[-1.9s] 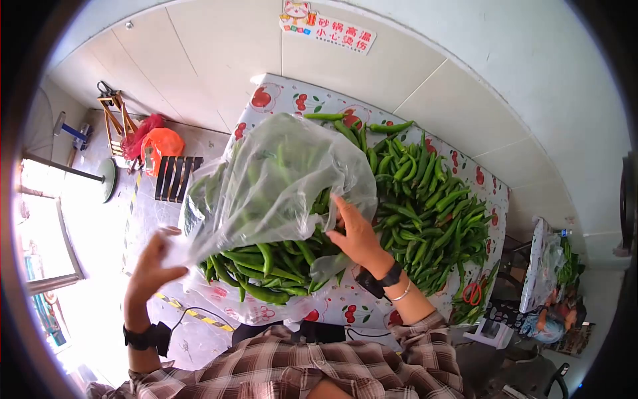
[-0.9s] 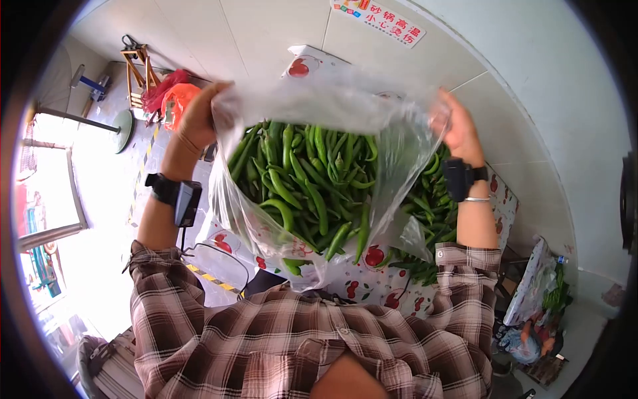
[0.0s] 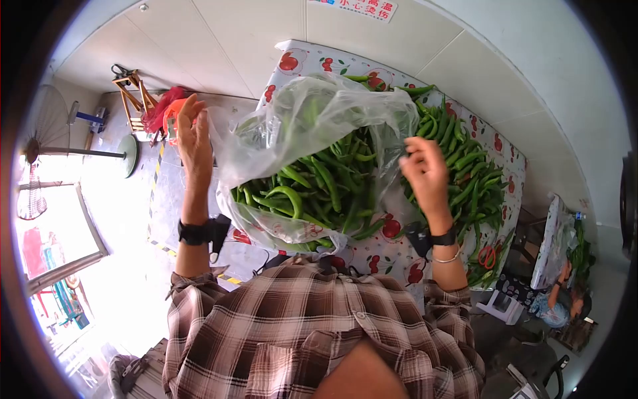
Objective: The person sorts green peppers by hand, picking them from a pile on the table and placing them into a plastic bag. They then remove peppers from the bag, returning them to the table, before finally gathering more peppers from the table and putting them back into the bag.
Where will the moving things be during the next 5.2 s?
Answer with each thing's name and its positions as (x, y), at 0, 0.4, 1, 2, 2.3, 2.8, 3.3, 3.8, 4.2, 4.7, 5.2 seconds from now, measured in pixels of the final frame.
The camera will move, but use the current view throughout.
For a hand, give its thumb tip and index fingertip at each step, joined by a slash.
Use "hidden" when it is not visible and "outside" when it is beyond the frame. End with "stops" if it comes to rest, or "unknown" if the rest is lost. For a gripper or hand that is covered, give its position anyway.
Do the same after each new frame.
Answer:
left hand: (201, 112)/(193, 97) (281, 206)/(282, 186) (240, 120)/(253, 123) (240, 126)/(236, 108) (257, 139)/(239, 108) (415, 208)/(415, 187) (337, 209)/(342, 209) (186, 249)/(202, 245) (270, 291)/(281, 275) (443, 218)/(439, 187) (438, 205)/(419, 169)
right hand: (404, 162)/(408, 141) (326, 140)/(325, 129) (304, 108)/(307, 107) (357, 128)/(370, 105) (410, 175)/(425, 157) (463, 245)/(463, 244) (456, 240)/(457, 238) (455, 237)/(459, 236) (453, 237)/(455, 235) (454, 237)/(453, 231) (456, 223)/(449, 213)

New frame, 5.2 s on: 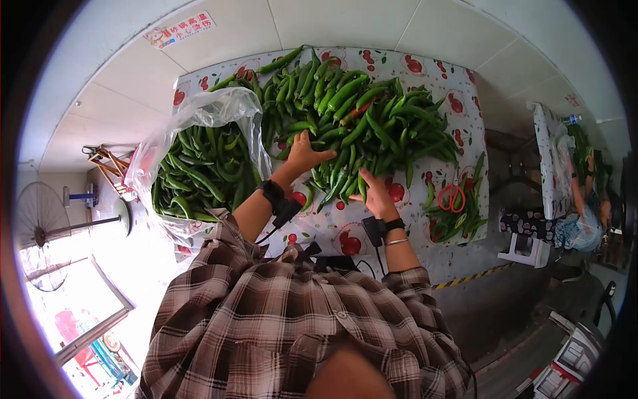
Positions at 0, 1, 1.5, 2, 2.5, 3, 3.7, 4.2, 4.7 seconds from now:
clear plastic bag of green peppers: (201, 168) (201, 168) (201, 168) (201, 168) (201, 168) (201, 168) (206, 168) (189, 167) (221, 169)
large bunch of green peppers: (344, 152) (346, 142) (314, 142) (187, 154) (191, 155) (188, 161) (188, 160) hidden hidden
left hand: (335, 158)/(304, 131) (340, 157)/(311, 139) (311, 156)/(289, 128) (178, 172)/(160, 156) (186, 172)/(159, 157) (199, 158)/(191, 138) (202, 156)/(195, 138) (209, 156)/(202, 135) (207, 160)/(203, 138)
right hand: (363, 170)/(361, 162) (356, 166)/(348, 161) (340, 160)/(332, 155) (205, 165)/(207, 154) (205, 159)/(206, 138) (207, 170)/(198, 133) (223, 100)/(226, 102) (188, 129)/(182, 124) (225, 86)/(220, 69)

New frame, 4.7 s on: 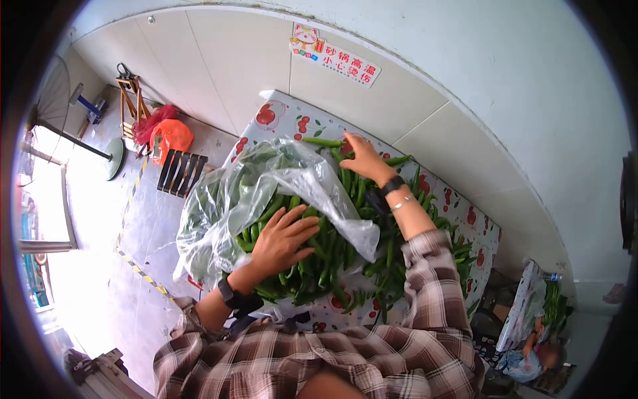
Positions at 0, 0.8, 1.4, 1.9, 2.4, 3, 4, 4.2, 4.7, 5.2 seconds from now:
clear plastic bag of green peppers: (274, 221) (274, 221) (274, 221) (274, 221) (274, 222) (275, 226) (289, 222) stops
handful of long green peppers: (334, 148) (357, 170) (421, 227) (390, 289) (313, 263) (264, 231) hidden hidden hidden hidden
left hand: (310, 252)/(317, 228) (311, 247)/(318, 227) (316, 248)/(324, 228) (307, 239)/(317, 220) (223, 229)/(215, 205) (195, 216)/(193, 202) (437, 284)/(448, 255) (449, 273)/(457, 241) (442, 273)/(454, 241) (433, 276)/(450, 258)
right hand: (340, 161)/(343, 136) (363, 181)/(364, 167) (424, 237)/(434, 227) (393, 301)/(392, 279) (315, 273)/(313, 258) (269, 237)/(272, 209) (457, 296)/(451, 293) (454, 291)/(450, 287) (445, 282)/(455, 277) (446, 285)/(452, 276)

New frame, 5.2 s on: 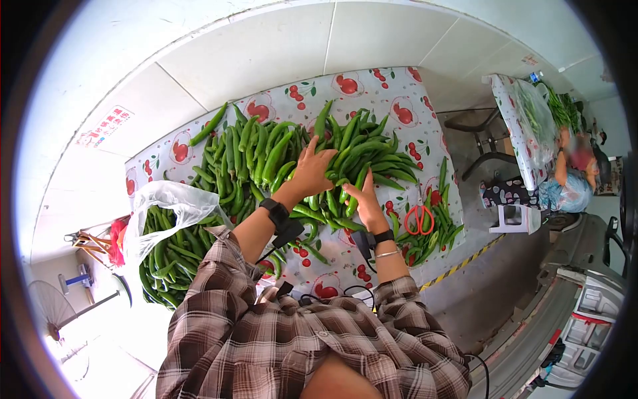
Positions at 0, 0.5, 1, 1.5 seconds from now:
bunch of green peppers with one red pepper: (341, 165) (325, 178) (274, 211) (202, 278)
left hand: (330, 185)/(334, 151) (317, 207)/(307, 170) (280, 244)/(261, 210) (225, 299)/(197, 278)
right hand: (346, 185)/(364, 165) (325, 206)/(332, 183) (284, 245)/(289, 211) (228, 302)/(217, 263)

